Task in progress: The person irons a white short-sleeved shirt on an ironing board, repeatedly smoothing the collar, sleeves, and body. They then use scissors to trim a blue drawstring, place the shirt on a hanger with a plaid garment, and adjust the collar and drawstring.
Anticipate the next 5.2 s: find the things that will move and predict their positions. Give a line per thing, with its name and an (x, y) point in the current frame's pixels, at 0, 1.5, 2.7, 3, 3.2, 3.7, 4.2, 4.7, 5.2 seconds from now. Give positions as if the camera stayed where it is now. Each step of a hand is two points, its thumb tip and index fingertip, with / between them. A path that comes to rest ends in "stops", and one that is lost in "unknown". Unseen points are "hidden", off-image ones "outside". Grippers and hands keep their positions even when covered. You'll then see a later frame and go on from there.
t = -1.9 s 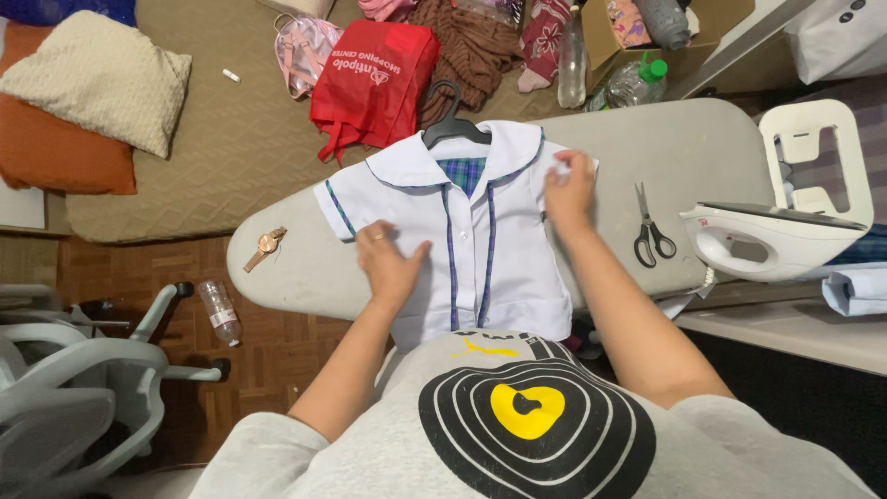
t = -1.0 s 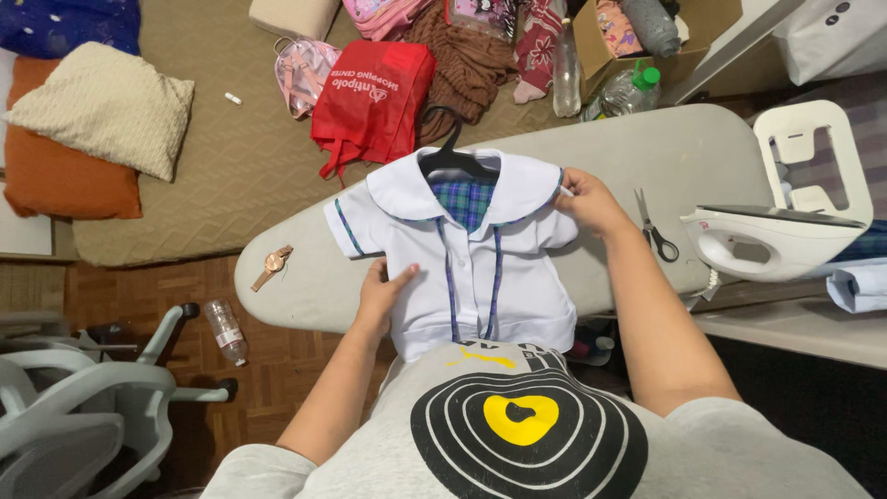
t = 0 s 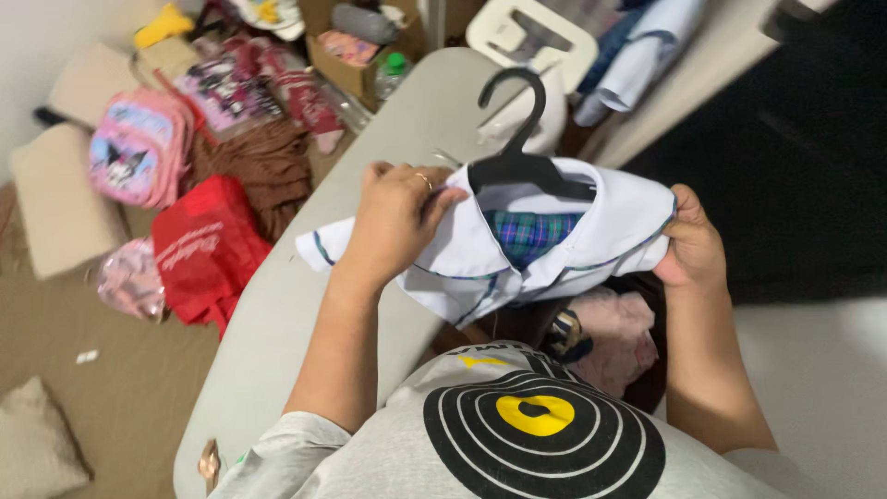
white blouse with blue drawstrings and plaid garment inside, on black hanger: (506, 256) (694, 242) (645, 92) (669, 54) (666, 50) (664, 46) (674, 4) outside outside
white sailor-collar blouse on black hanger: (640, 58) (640, 58) (640, 58) outside outside (648, 2) outside outside (619, 42)
blue-green plaid skirt: (610, 49) (610, 49) (610, 49) (624, 10) (616, 15) (599, 22) outside outside (562, 43)
left hand: (464, 196)/(454, 166) (637, 98)/(665, 80) (661, 61)/(659, 68) (662, 20)/outside (642, 32)/(632, 13) (619, 8)/outside outside outside (625, 12)/(622, 3)
right hand: (658, 224)/(668, 204) (705, 262)/(710, 248) (613, 131)/(634, 108) (632, 102)/(648, 89) (633, 100)/(647, 88) (636, 87)/(652, 79) (630, 45)/(651, 44) (640, 37)/(649, 38) (670, 28)/(674, 29)

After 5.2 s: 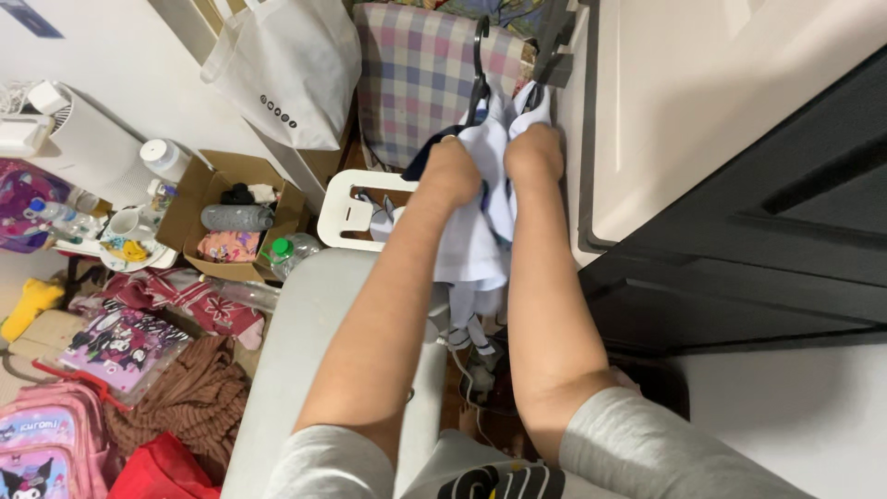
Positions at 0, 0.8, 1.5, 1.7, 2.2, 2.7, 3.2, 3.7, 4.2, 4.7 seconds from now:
white blouse with blue drawstrings and plaid garment inside, on black hanger: (527, 111) outside stops
white sailor-collar blouse on black hanger: (474, 194) (497, 253) (547, 495) outside outside outside outside outside stops
blue-green plaid skirt: (430, 152) (446, 242) (479, 446) outside outside outside outside outside outside outside
left hand: (464, 169)/(456, 155) (497, 281)/(468, 253) (525, 447)/(510, 415) outside outside outside outside outside outside outside
right hand: (521, 151)/(527, 143) (508, 291)/(511, 254) (568, 450)/(566, 400) outside/(571, 481) outside outside outside/(330, 481) outside outside outside

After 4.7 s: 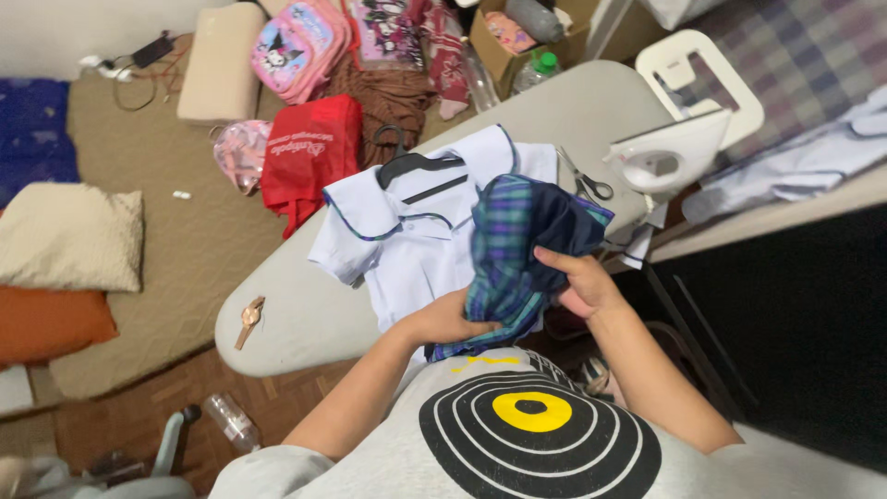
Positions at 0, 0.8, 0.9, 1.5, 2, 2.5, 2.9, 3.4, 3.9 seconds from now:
white sailor-collar blouse on black hanger: (423, 243) (423, 243) (423, 243) (432, 230) (440, 227) (463, 232) (494, 220) (753, 326) (771, 411)
blue-green plaid skirt: (524, 256) (521, 290) (480, 307) (401, 319) (400, 295) (409, 305) (426, 303) (447, 287) (519, 306)
left hand: (494, 330)/(498, 292) (499, 311)/(513, 287) (444, 322)/(465, 292) (383, 332)/(395, 297) (395, 305)/(388, 273) (395, 304)/(400, 290) (412, 303)/(420, 288) (446, 244)/(446, 230) (533, 280)/(535, 269)
right hand: (547, 249)/(533, 226) (576, 260)/(567, 251) (599, 224)/(585, 226) (464, 176)/(463, 140) (476, 182)/(479, 174) (474, 251)/(484, 233) (530, 246)/(533, 232) (752, 368)/(770, 352) (684, 436)/(700, 433)

